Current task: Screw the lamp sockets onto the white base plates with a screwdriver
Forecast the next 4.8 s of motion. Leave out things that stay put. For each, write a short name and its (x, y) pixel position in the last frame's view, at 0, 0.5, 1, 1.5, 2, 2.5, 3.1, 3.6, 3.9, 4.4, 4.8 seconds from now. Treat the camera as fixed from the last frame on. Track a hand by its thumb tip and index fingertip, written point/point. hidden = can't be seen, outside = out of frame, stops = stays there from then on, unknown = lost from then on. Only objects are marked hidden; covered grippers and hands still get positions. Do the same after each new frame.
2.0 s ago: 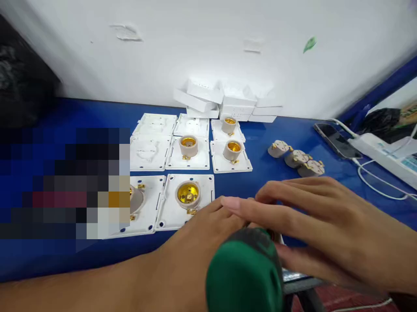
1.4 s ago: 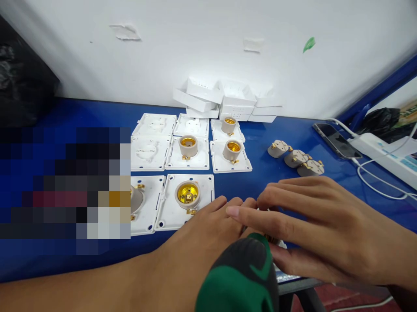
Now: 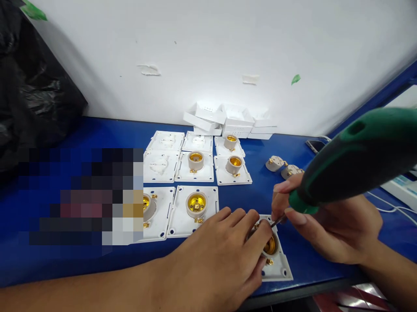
green and black screwdriver: (345, 165) (363, 161) (369, 172) (329, 195) (349, 150) (327, 153) (323, 185) (346, 188) (354, 196) (346, 198) (340, 201)
left hand: (264, 256)/(270, 232) (264, 257)/(267, 239) (258, 256)/(264, 241) (257, 258)/(267, 241) (260, 258)/(265, 237) (250, 257)/(267, 240) (255, 252)/(270, 238) (258, 252)/(268, 237) (257, 253)/(270, 232) (257, 255)/(270, 238) (257, 254)/(267, 243)
right hand: (279, 216)/(284, 207) (316, 196)/(328, 180) (335, 184)/(325, 168) (304, 219)/(291, 195) (350, 122)/(351, 119) (350, 118)/(332, 132) (336, 168)/(317, 173) (368, 176)/(341, 174) (372, 191)/(345, 184) (353, 196)/(335, 186) (339, 207)/(335, 189)

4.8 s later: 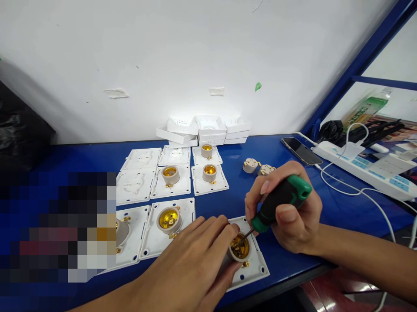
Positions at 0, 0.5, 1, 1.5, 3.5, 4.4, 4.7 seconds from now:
green and black screwdriver: (275, 203) (285, 214) (262, 224) (261, 238) (260, 226) (243, 193) (244, 193)
left hand: (234, 261)/(241, 249) (235, 258)/(241, 237) (239, 258)/(243, 242) (239, 257)/(244, 245) (238, 261)/(242, 245) (239, 262)/(243, 243) (239, 261)/(243, 239)
right hand: (276, 208)/(270, 192) (274, 238)/(283, 195) unknown

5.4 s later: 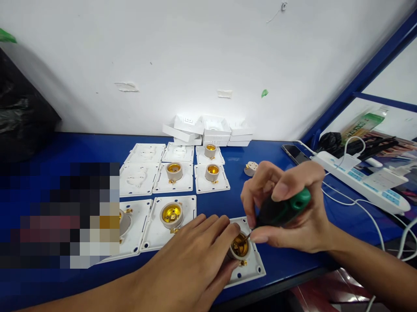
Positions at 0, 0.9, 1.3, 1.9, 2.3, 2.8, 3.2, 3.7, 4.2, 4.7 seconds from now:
green and black screwdriver: (279, 211) (283, 228) (277, 231) (277, 168) (262, 168) (247, 185) (236, 201) (264, 163) (290, 147) (283, 147)
white base plate with lamp socket: (240, 251) (241, 253) (242, 252) (239, 244) (219, 209) (210, 174) stops
white base plate with lamp socket: (212, 176) (212, 176) (212, 176) (212, 176) (212, 176) (212, 176) (212, 176) (218, 169) (221, 166) (136, 179)
white square base plate: (137, 179) (137, 179) (137, 179) (137, 179) (137, 179) (137, 179) (135, 182) (245, 175) (262, 212) (262, 212)
left hand: (236, 261)/(242, 246) (235, 259)/(238, 245) (236, 264)/(237, 250) (235, 258)/(240, 237) (220, 218)/(219, 210) unknown
right hand: (251, 254)/(283, 194) (243, 257)/(244, 222) (271, 277)/(259, 213) (278, 155)/(276, 141) (263, 150)/(261, 141) (237, 175)/(233, 164) (219, 193)/(213, 186) (259, 146)/(252, 143) (287, 134)/(282, 127) (276, 139)/(272, 131)

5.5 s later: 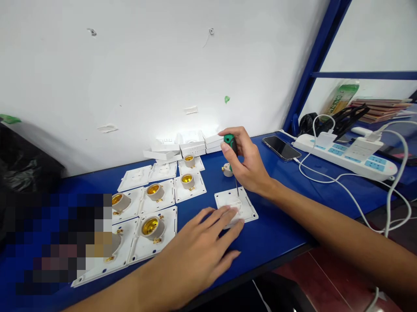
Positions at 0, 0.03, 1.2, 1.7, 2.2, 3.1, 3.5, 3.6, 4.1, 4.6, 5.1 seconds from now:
green and black screwdriver: (231, 151) (231, 151) (241, 137) (248, 145) (244, 157) (241, 159) (240, 158) (240, 158) (237, 156) (212, 164) (216, 163)
white square base plate: (236, 206) (235, 208) (201, 221) (204, 223) (203, 231) stops
ceramic lamp socket with brass insert: (254, 179) (254, 179) (254, 179) (254, 179) (254, 179) (252, 181) (234, 185) (228, 187) (194, 195) (197, 222) (212, 205)
left hand: (234, 238)/(241, 222) (238, 248)/(245, 230) (204, 245)/(211, 245) (207, 253)/(214, 250) (231, 212)/(242, 203) (257, 202)/(254, 200) (239, 208)/(237, 206) (235, 209)/(235, 205) (196, 201)/(199, 190) (193, 227)/(201, 209) (207, 211)/(215, 199)
right hand: (221, 147)/(217, 140) (221, 146)/(218, 139) (235, 128)/(235, 116) (235, 135)/(231, 139) (229, 150)/(227, 151) (225, 155)/(223, 154) (223, 155)/(221, 153) (223, 155)/(221, 153) (223, 151)/(222, 150) (202, 166)/(199, 156) (206, 163)/(203, 156)

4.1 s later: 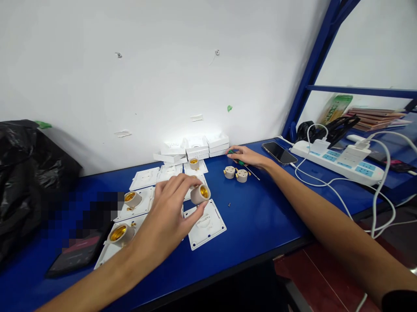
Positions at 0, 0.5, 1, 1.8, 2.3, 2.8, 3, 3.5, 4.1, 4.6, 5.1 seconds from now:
green and black screwdriver: (238, 160) (217, 167) (220, 166) (226, 158) (227, 158) (225, 159) (226, 158) (229, 156) (228, 160) stops
ceramic lamp socket with brass insert: (200, 193) (203, 217) (215, 202) (229, 199) (229, 198) (228, 199) (228, 199) (230, 200) (208, 207) (203, 209) (203, 216)
left hand: (202, 198)/(205, 188) (199, 221)/(206, 206) (212, 207)/(219, 197) (223, 202)/(236, 201) (229, 205)/(239, 194) (227, 207)/(229, 201) (229, 207)/(233, 195) (227, 202)/(237, 201) (210, 214)/(212, 197) (206, 214)/(207, 201) (211, 226)/(206, 209)
right hand: (226, 155)/(224, 154) (208, 168)/(205, 159) (211, 166)/(208, 160) (218, 159)/(215, 153) (218, 159)/(216, 153) (217, 161)/(214, 154) (217, 160)/(215, 153) (220, 156)/(218, 149) (218, 161)/(216, 154) (216, 163)/(215, 156) (216, 164)/(215, 157)

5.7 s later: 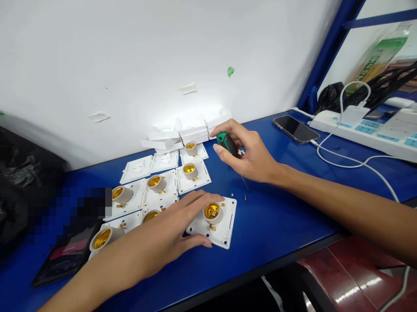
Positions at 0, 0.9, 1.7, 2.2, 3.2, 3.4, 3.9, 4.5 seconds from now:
green and black screwdriver: (229, 148) (233, 145) (209, 150) (209, 153) (213, 151) (215, 149) (216, 146) (217, 144)
white square base plate: (213, 221) (213, 215) (210, 220) (212, 226) (213, 235) stops
ceramic lamp socket with brass insert: (212, 212) (209, 210) (207, 215) (207, 222) (207, 230) stops
left hand: (204, 237)/(220, 200) (211, 218)/(220, 202) (208, 225)/(214, 198) (210, 229)/(209, 194) (208, 237)/(217, 211) (210, 237)/(218, 212) (209, 236)/(218, 215) (209, 237)/(219, 221)
right hand: (215, 149)/(212, 141) (219, 145)/(218, 137) (198, 149)/(194, 137) (198, 152)/(194, 143) (200, 148)/(198, 139) (201, 147)/(199, 138) (203, 142)/(202, 134) (204, 137)/(203, 131)

